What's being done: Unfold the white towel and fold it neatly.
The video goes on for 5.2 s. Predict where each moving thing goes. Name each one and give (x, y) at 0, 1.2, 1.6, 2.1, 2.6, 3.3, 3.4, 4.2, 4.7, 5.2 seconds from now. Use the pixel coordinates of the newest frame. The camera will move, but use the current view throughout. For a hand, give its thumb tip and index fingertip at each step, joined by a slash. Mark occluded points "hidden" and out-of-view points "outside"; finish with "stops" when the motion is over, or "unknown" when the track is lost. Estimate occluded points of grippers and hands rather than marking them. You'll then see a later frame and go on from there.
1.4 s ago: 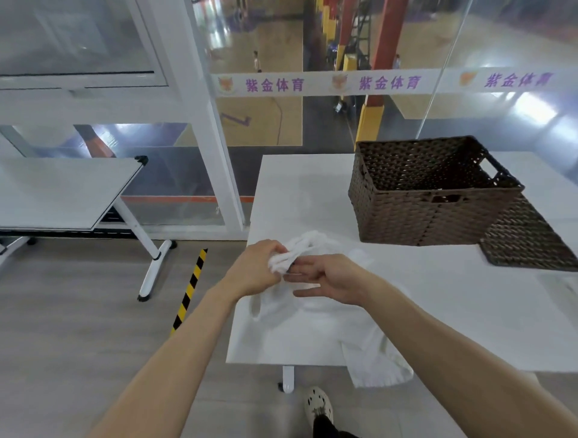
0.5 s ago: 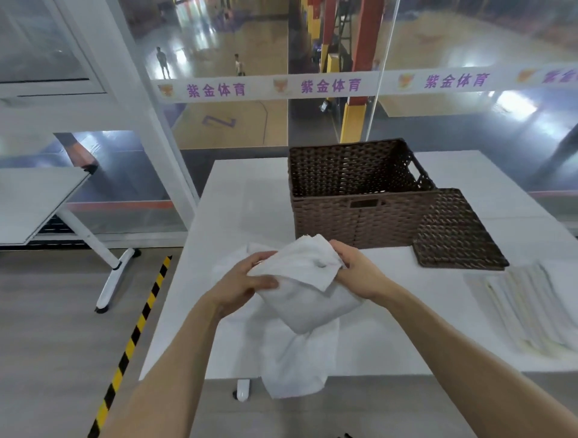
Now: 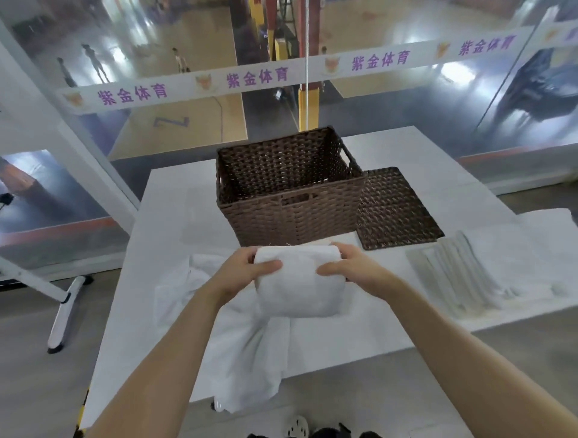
white towel: (300, 281) (451, 262) (488, 256) (489, 260) (482, 272) (482, 272) (482, 272) hidden hidden hidden
white towel: (230, 334) (230, 334) (230, 334) (230, 334) (230, 334) (230, 334) (230, 334) (233, 315) (197, 289) (185, 294)
left hand: (281, 262)/(282, 257) (479, 215)/(467, 221) (498, 222)/(496, 221) (496, 222)/(481, 222) (501, 247)/(481, 225) (480, 237)/(466, 225) (453, 233)/(439, 225) (244, 378)/(227, 322) (184, 284)/(179, 292) (145, 269)/(144, 279)
right hand: (315, 272)/(317, 258) (510, 255)/(504, 248) (556, 260)/(536, 254) (547, 242)/(544, 251) (515, 249)/(511, 229) (520, 232)/(517, 229) (507, 223)/(502, 221) (280, 331)/(271, 307) (220, 347)/(229, 296) (215, 337)/(221, 315)

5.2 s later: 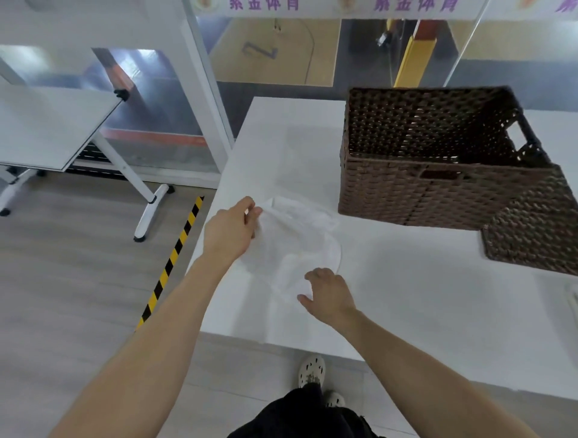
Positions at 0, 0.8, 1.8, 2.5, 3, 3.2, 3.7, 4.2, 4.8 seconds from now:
white towel: (291, 246) (276, 230) (246, 13) (253, 296) (254, 283) (263, 282) (264, 280) (254, 290) (256, 261)
left hand: (255, 206)/(252, 215) (238, 228)/(236, 227) (168, 15)/(175, 0) (170, 317)/(173, 327) (204, 214)/(201, 200) (216, 233)/(210, 222) (198, 316)/(182, 319) (180, 313)/(187, 310) (198, 249)/(196, 249)
right hand: (299, 293)/(306, 273) (302, 230)/(315, 222) (354, 51)/(353, 22) (312, 338)/(302, 341) (334, 231)/(336, 225) (337, 256)/(349, 249) (305, 334)/(322, 343) (324, 347)/(314, 337) (321, 266)/(323, 270)

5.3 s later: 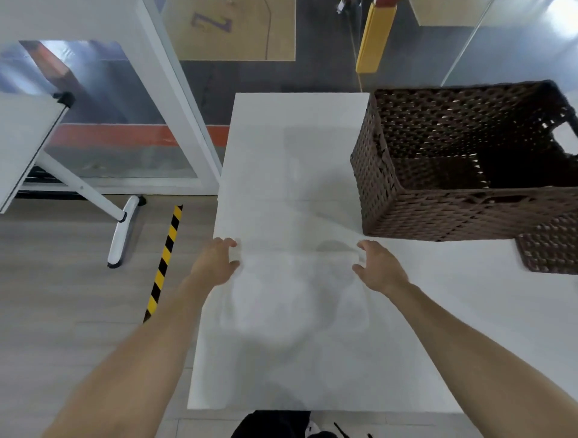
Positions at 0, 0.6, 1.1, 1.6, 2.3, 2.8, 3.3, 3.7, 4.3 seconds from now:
white towel: (298, 289) (294, 308) (291, 293) (292, 282) (292, 264) (289, 263) (290, 277) (337, 284) (332, 286)
left hand: (236, 262)/(231, 245) (246, 285)/(252, 275) (238, 266)/(236, 259) (238, 291)/(244, 272) (278, 266)/(280, 239) (244, 240)/(232, 238) (256, 241)/(240, 242) (324, 276)/(309, 275) (311, 298)/(296, 291)
right hand: (354, 266)/(361, 245) (336, 291)/(340, 276) (332, 273)/(334, 264) (347, 295)/(349, 276) (310, 262)/(318, 235) (310, 265)/(320, 238) (332, 287)/(334, 276) (357, 260)/(357, 278) (357, 285)/(372, 257)

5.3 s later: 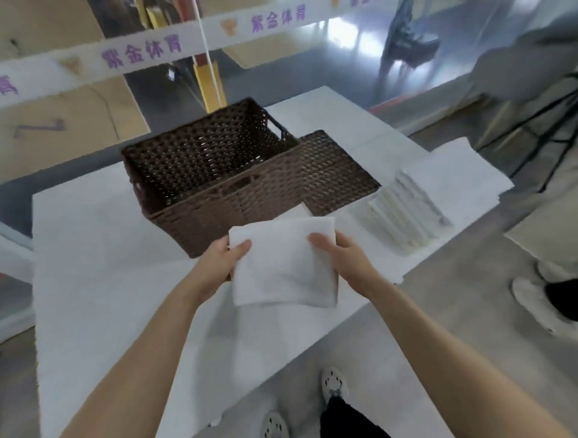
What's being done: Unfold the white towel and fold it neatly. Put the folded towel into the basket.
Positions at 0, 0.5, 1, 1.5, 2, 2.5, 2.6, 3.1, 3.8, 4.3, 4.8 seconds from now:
white towel: (284, 262) (453, 219) (499, 140) (484, 160) (478, 159) (488, 151) stops
stack of folded white towels: (420, 203) (420, 203) (420, 203) (420, 203) (420, 203) (427, 202) (423, 207) (404, 222) (406, 222) (409, 229) (417, 227)
left hand: (250, 240)/(254, 239) (416, 195)/(406, 190) (473, 124)/(462, 107) (462, 144)/(459, 132) (442, 157)/(437, 146) (428, 173)/(388, 177) (428, 181)/(404, 184) (405, 192)/(378, 201) (397, 194)/(367, 212) (398, 207)/(380, 216) (410, 202)/(392, 211)
right hand: (313, 233)/(309, 234) (477, 211)/(474, 210) (526, 143)/(519, 144) (502, 177)/(502, 188) (477, 173)/(468, 167) (441, 168)/(431, 166) (436, 173)/(427, 184) (424, 186)/(416, 199) (424, 192)/(417, 209) (430, 198)/(420, 215) (440, 197)/(426, 206)

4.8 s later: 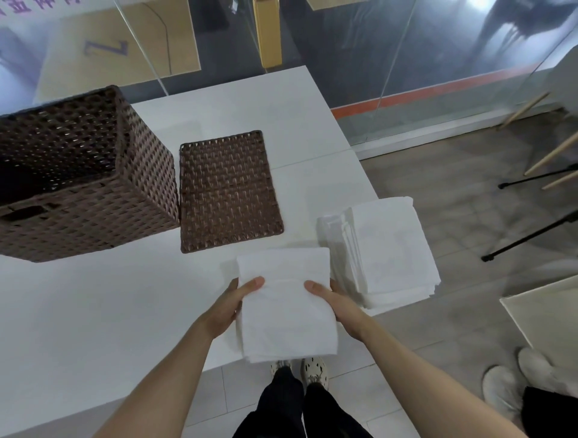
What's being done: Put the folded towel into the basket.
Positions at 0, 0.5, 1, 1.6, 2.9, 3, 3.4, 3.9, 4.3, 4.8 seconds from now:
stack of folded white towels: (286, 303) (274, 247) (94, 169) outside (54, 219) (47, 217) (48, 217) (41, 213) (45, 195) (45, 195)
left hand: (264, 279)/(262, 274) (244, 224)/(244, 207) outside/(21, 128) outside outside outside outside outside outside (199, 179)/(202, 168)
right hand: (305, 284)/(313, 278) (295, 237)/(301, 230) (43, 127)/(104, 114) outside (37, 197)/(58, 207) (21, 187)/(56, 199) (20, 175)/(58, 198) (10, 168)/(68, 187) (43, 158)/(57, 163) (269, 192)/(272, 189)

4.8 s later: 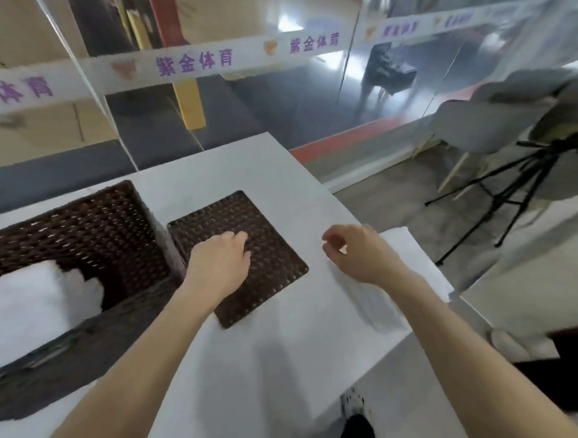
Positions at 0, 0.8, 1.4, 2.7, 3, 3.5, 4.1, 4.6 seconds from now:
stack of folded white towels: (411, 266) (374, 289) (351, 308) (343, 307) (346, 307) (357, 283) (85, 220) (137, 269)
folded white towel: hidden hidden hidden (293, 357) (284, 346) stops
left hand: (251, 247)/(246, 236) (382, 269)/(349, 279) (360, 286)/(317, 297) (294, 344)/(254, 356) (347, 297)/(314, 295) (375, 273)/(340, 259) (20, 212)/outside (99, 258)/(84, 267)
right hand: (327, 245)/(325, 242) (407, 261)/(408, 271) (382, 286)/(391, 278) (375, 290)/(386, 284) (376, 292)/(382, 293) (394, 272)/(389, 252) (88, 202)/(123, 179) (112, 253)/(154, 223)

